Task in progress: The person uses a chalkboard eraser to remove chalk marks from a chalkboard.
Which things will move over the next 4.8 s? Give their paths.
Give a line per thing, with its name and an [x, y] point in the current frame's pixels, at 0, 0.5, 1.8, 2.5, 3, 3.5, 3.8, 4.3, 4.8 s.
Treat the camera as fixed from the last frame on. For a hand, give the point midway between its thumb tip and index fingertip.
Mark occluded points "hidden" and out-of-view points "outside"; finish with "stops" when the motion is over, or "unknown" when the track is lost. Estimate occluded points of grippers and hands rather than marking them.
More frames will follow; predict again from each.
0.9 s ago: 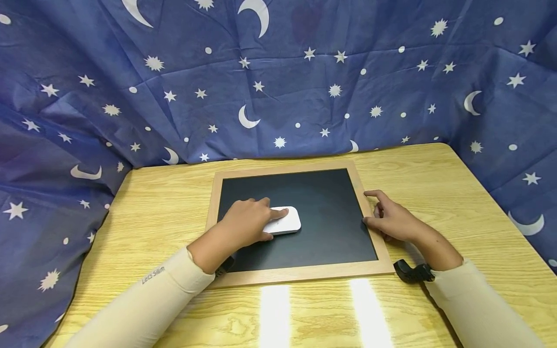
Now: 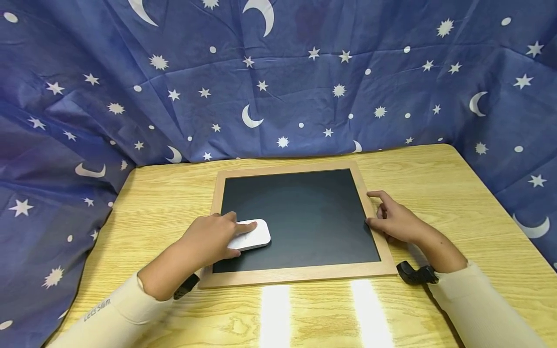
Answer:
white chalkboard eraser: [251, 235] [245, 237] [258, 234] [249, 238] [292, 223] [277, 231] [253, 244] [230, 220] [198, 203]
left hand: [248, 241] [243, 243] [255, 238] [246, 243] [290, 228] [274, 237] [251, 248] [230, 223] [197, 203]

